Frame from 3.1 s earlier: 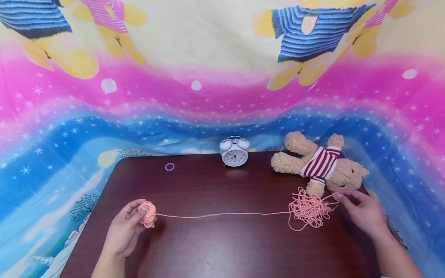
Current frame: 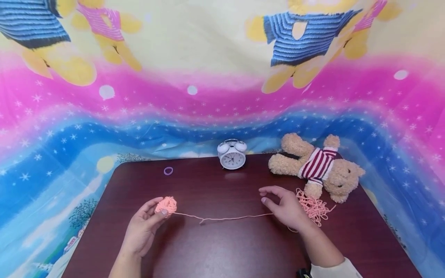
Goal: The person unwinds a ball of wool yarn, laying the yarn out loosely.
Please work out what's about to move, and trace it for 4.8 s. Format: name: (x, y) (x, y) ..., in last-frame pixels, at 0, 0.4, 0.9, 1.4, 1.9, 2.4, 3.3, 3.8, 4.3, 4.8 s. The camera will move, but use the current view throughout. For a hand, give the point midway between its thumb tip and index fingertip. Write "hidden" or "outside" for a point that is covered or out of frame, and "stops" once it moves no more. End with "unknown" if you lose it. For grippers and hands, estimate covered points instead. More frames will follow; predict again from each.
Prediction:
ball of peach-pink yarn: (166, 206) (173, 207) (184, 208) (195, 207) (196, 206) (194, 209) (186, 209) (183, 206) (171, 204) (164, 203)
left hand: (162, 204) (168, 206) (178, 207) (189, 205) (190, 205) (187, 207) (178, 206) (174, 205) (171, 203) (167, 201)
right hand: (258, 195) (244, 199) (220, 206) (204, 213) (204, 216) (213, 208) (231, 199) (241, 199) (245, 204) (256, 204)

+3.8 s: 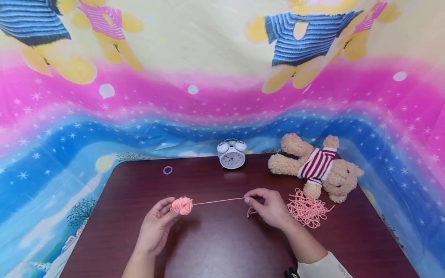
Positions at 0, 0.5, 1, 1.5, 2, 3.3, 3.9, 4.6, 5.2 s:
ball of peach-pink yarn: (183, 205) (171, 204) (163, 203) (161, 201) (154, 203) (143, 206) (116, 207) (126, 207) (142, 204)
left hand: (174, 204) (170, 202) (167, 200) (162, 200) (155, 202) (138, 202) (109, 203) (120, 202) (136, 200)
right hand: (241, 199) (245, 203) (255, 204) (270, 201) (292, 197) (335, 199) (345, 202) (322, 202) (310, 195)

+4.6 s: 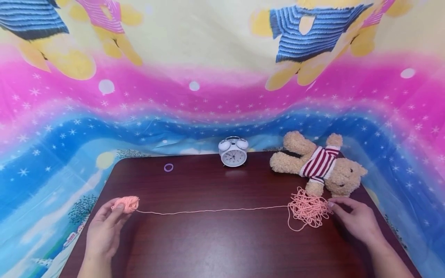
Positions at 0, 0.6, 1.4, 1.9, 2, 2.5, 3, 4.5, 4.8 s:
ball of peach-pink yarn: (127, 205) (142, 202) (158, 198) (169, 197) (173, 197) (195, 200) (206, 201) (190, 201) (186, 201)
left hand: (120, 200) (136, 198) (152, 195) (163, 194) (167, 194) (187, 196) (199, 198) (184, 197) (179, 198)
right hand: (325, 201) (312, 194) (278, 192) (259, 194) (255, 194) (233, 200) (213, 205) (233, 201) (242, 200)

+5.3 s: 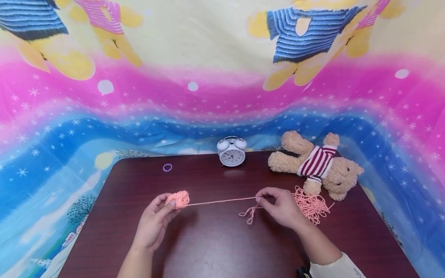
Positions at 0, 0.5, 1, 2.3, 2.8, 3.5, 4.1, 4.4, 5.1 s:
ball of peach-pink yarn: (178, 200) (171, 201) (164, 201) (140, 203) (125, 203) (137, 202) (153, 201) (161, 199) (179, 200)
left hand: (171, 198) (164, 199) (157, 198) (131, 202) (117, 202) (129, 201) (145, 199) (154, 198) (172, 198)
right hand: (254, 198) (271, 193) (290, 192) (338, 194) (347, 197) (321, 197) (301, 195) (294, 193) (260, 197)

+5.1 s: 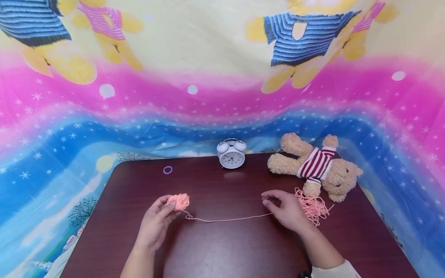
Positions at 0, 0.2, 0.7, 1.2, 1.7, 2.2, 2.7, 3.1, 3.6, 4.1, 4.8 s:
ball of peach-pink yarn: (179, 202) (183, 202) (197, 203) (206, 202) (201, 202) (193, 202) (188, 202) (181, 202) (174, 202) (167, 202) (158, 202)
left hand: (172, 200) (176, 200) (189, 201) (198, 202) (193, 202) (186, 201) (179, 201) (173, 202) (167, 201) (160, 201) (151, 201)
right hand: (260, 198) (249, 200) (222, 209) (207, 215) (211, 214) (224, 208) (237, 203) (251, 201) (268, 198) (286, 196) (319, 194)

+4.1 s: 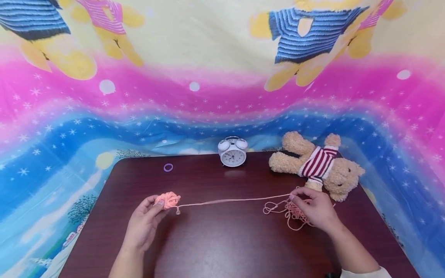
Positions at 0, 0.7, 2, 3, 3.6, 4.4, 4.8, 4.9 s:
ball of peach-pink yarn: (168, 200) (159, 200) (145, 203) (161, 201) (171, 200) (183, 202) (189, 203) (192, 203)
left hand: (161, 199) (151, 199) (138, 203) (153, 201) (163, 199) (175, 202) (182, 202) (184, 202)
right hand: (287, 195) (321, 194) (337, 197) (298, 194) (265, 195) (217, 206) (204, 211) (201, 213)

